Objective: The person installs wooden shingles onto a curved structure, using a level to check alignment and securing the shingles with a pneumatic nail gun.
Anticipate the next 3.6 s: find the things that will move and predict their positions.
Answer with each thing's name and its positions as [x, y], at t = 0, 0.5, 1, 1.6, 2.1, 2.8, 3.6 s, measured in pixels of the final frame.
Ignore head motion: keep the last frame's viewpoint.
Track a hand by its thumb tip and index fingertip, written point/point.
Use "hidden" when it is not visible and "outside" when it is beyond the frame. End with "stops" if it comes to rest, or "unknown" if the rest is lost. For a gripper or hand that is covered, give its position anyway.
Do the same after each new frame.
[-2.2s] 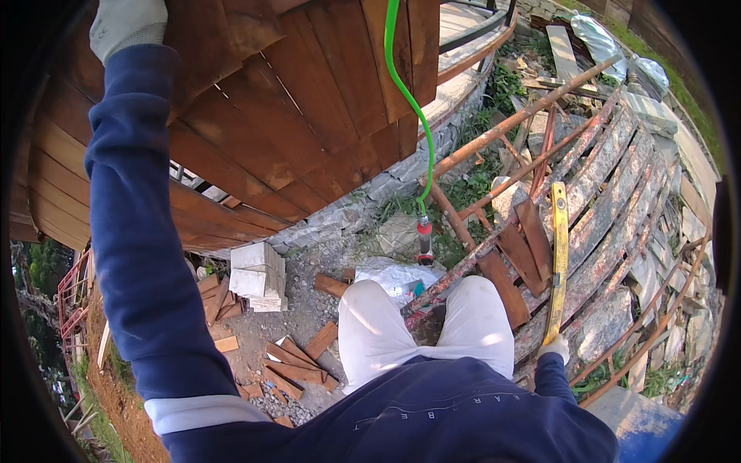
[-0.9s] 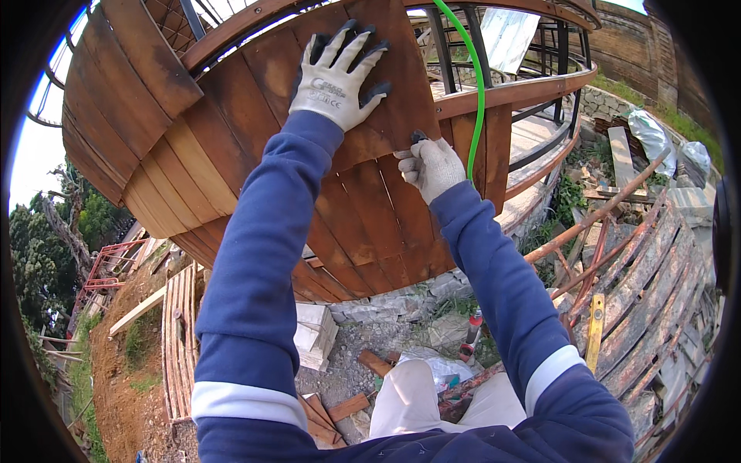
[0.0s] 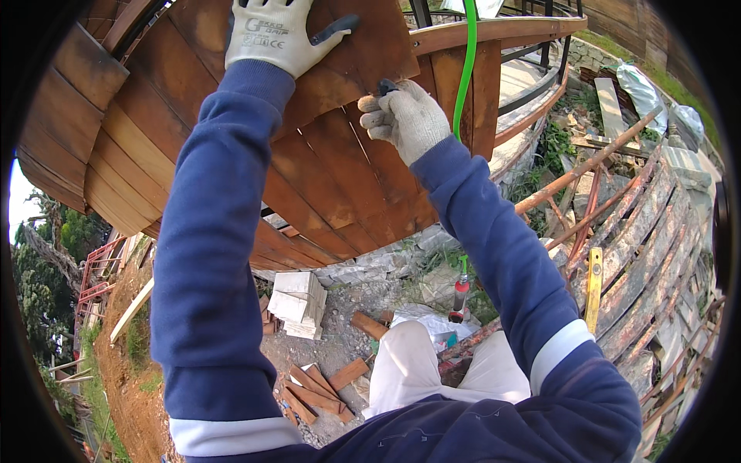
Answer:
yellow spirit level: [594, 289] [594, 289] [600, 294] [505, 57] [438, 49] [444, 48] [475, 49]
dark brown wooden shingle: [377, 35] [375, 22] [372, 9] outside [365, 4] [369, 1] [362, 4]
right hand: [386, 99]/[377, 90] [514, 312]/[520, 294] [595, 337]/[599, 331] [503, 144]/[507, 97] [457, 133]/[455, 72] [453, 132]/[446, 74] [474, 118]/[471, 68]

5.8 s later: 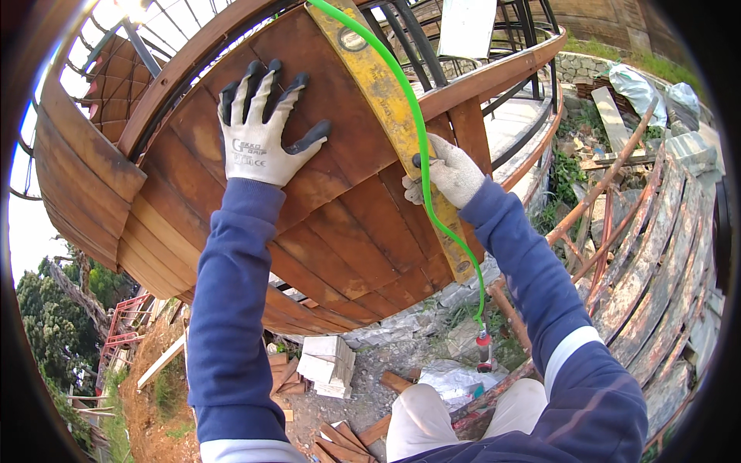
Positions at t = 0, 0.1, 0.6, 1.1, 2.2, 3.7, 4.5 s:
left hand: [319, 128]/[306, 79] [321, 127]/[307, 79] [324, 130]/[307, 78] [323, 125]/[307, 79] [325, 123]/[310, 72] [326, 126]/[306, 66] [327, 123]/[284, 60]

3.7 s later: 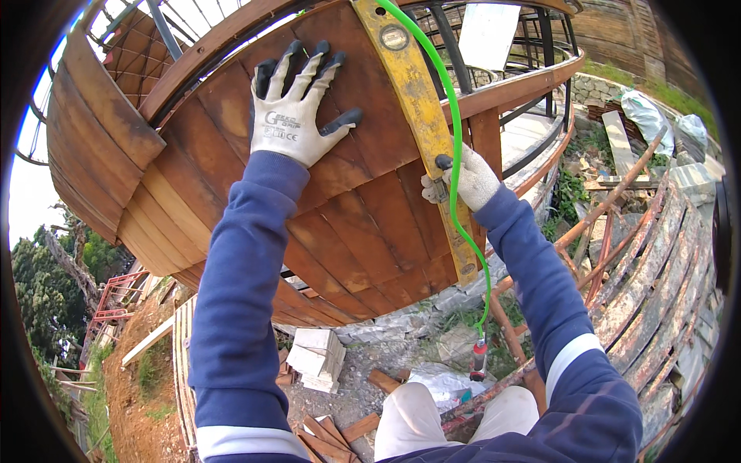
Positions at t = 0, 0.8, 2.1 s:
left hand: [353, 117]/[342, 57] [354, 114]/[322, 47] [362, 111]/[331, 44]

